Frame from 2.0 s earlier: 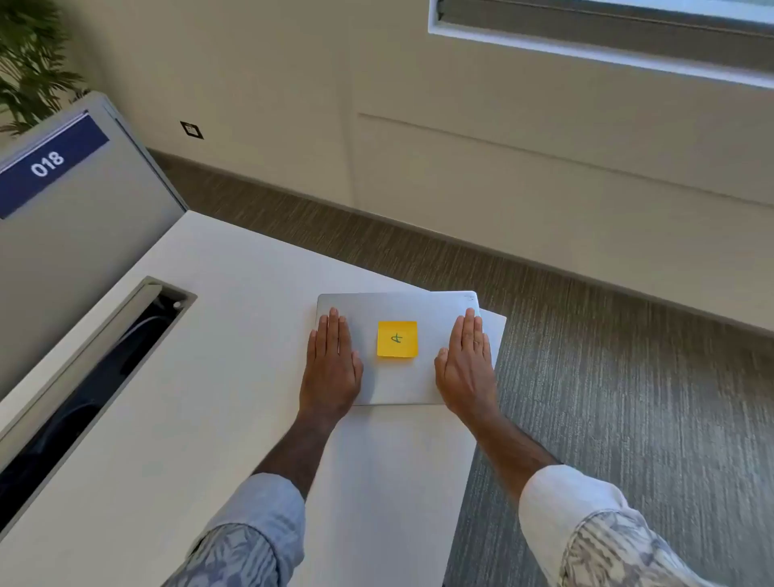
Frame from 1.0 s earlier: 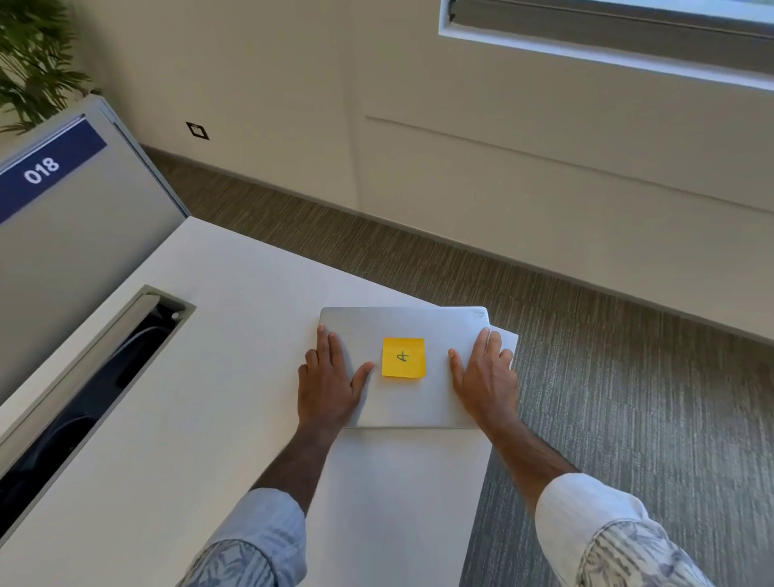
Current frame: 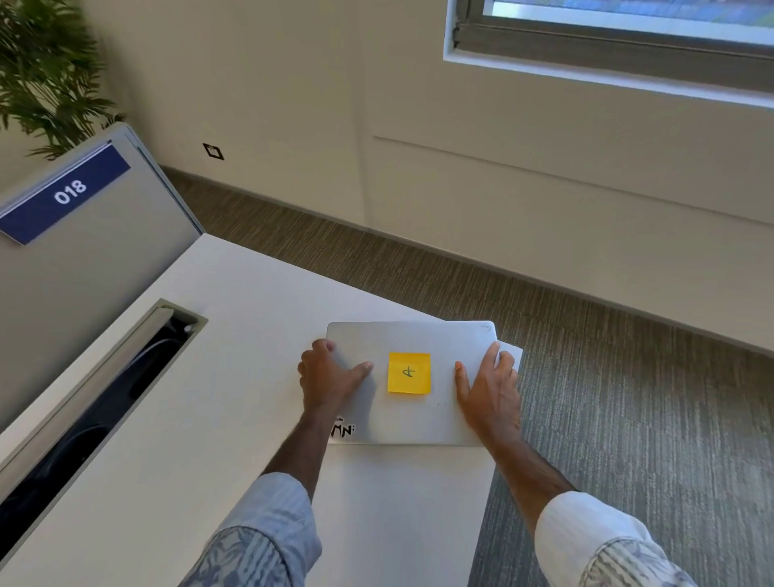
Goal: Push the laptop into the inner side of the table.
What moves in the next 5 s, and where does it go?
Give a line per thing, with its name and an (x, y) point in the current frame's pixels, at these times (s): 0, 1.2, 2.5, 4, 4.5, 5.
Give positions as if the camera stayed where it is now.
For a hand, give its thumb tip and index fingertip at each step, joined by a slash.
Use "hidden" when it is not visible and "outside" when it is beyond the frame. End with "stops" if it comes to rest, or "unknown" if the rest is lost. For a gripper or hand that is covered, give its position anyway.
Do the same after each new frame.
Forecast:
silver laptop with yellow sticky note: (410, 380) (397, 392) (322, 409) outside outside outside
left hand: (369, 364)/(333, 349) (353, 375)/(308, 344) (268, 404)/(212, 378) outside outside outside
right hand: (460, 367)/(497, 351) (449, 372)/(486, 349) (374, 376)/(408, 343) (156, 553)/(204, 481) outside/(174, 584) outside

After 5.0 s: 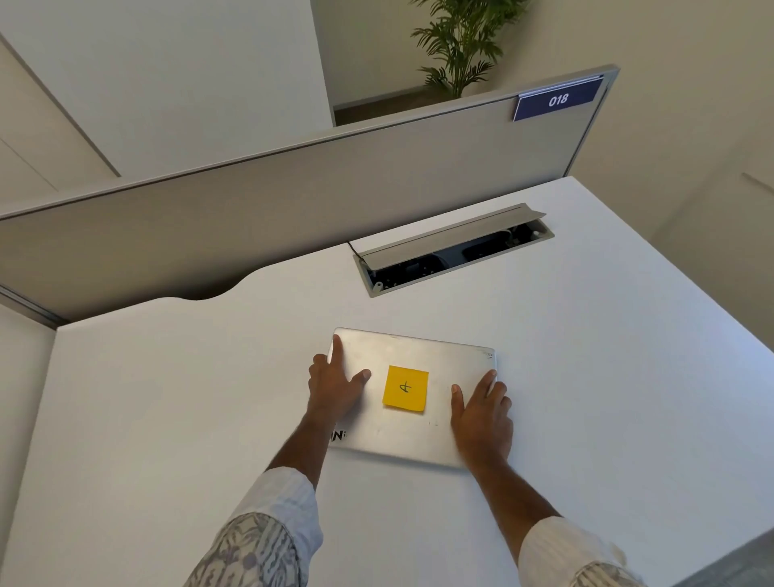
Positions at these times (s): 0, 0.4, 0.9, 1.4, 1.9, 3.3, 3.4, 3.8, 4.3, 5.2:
silver laptop with yellow sticky note: (406, 396) (404, 396) (403, 398) (402, 398) (402, 398) (402, 396) (400, 395) (390, 390) (384, 394) (387, 398)
left hand: (367, 368)/(332, 336) (364, 368)/(331, 341) (362, 370)/(330, 347) (363, 372)/(332, 353) (369, 372)/(331, 355) (368, 372)/(334, 345) (364, 371)/(329, 345) (351, 370)/(311, 347) (343, 384)/(298, 366) (343, 389)/(304, 374)
right hand: (455, 392)/(494, 382) (456, 390)/(494, 380) (453, 392)/(492, 381) (452, 393)/(491, 383) (449, 404)/(491, 391) (454, 388)/(486, 368) (452, 386)/(484, 365) (442, 375)/(470, 350) (433, 370)/(456, 339) (433, 373)/(453, 344)

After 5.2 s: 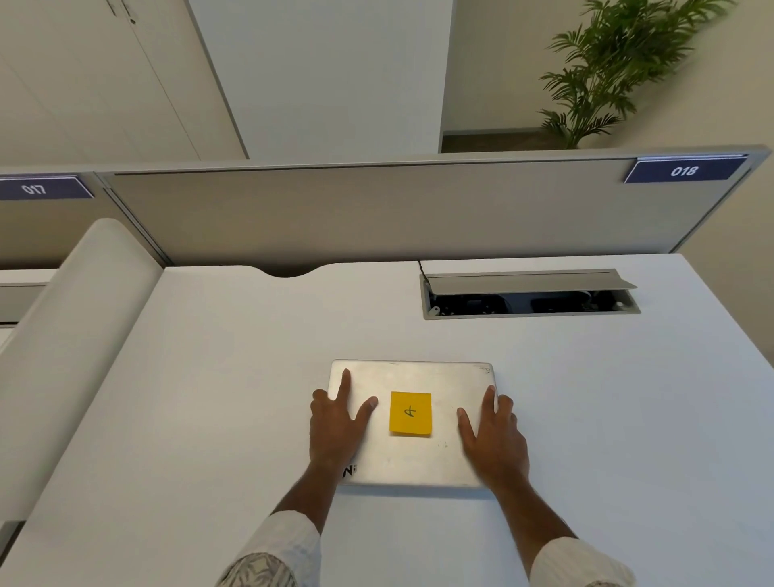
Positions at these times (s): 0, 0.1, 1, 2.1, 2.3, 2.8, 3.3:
left hand: (372, 397)/(342, 371) (370, 397)/(342, 370) (369, 400)/(344, 380) (368, 406)/(341, 388) (368, 407)/(341, 389) (370, 410)/(340, 392) (384, 407)/(351, 379)
right hand: (463, 413)/(493, 391) (463, 413)/(493, 392) (465, 412)/(494, 391) (464, 413)/(492, 394) (464, 413)/(492, 393) (463, 414)/(491, 399) (445, 404)/(474, 376)

